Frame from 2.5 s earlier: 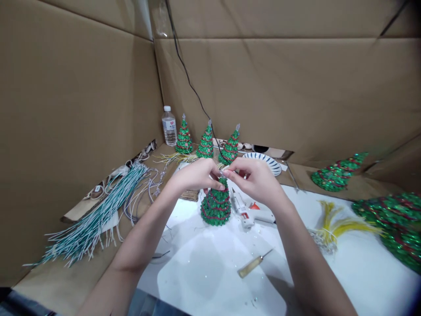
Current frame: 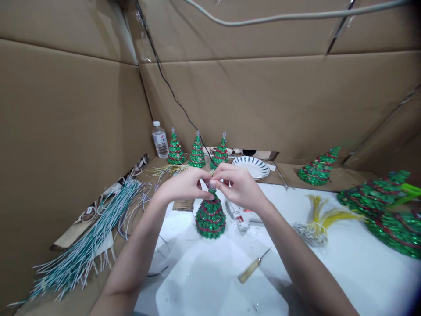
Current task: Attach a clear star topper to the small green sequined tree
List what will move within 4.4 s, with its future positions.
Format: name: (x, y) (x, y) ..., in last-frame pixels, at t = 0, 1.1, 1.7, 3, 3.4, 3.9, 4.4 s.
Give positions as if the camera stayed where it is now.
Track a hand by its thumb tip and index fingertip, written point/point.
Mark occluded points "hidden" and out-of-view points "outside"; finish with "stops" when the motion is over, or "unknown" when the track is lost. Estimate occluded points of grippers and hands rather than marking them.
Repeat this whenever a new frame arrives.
white hot glue gun: (243, 216) (243, 216) (243, 216) (243, 216) (243, 216) (243, 216) (270, 208)
left hand: (214, 197)/(212, 192) (215, 199)/(213, 194) (215, 199)/(207, 195) (214, 199)/(207, 194) (215, 198)/(208, 196) (212, 199)/(213, 191) (218, 183)/(216, 187)
right hand: (213, 181)/(213, 187) (214, 184)/(215, 190) (226, 130)/(229, 131) (220, 137)/(224, 134) (235, 160)/(234, 156) (260, 218)/(247, 207) (276, 216)/(267, 208)

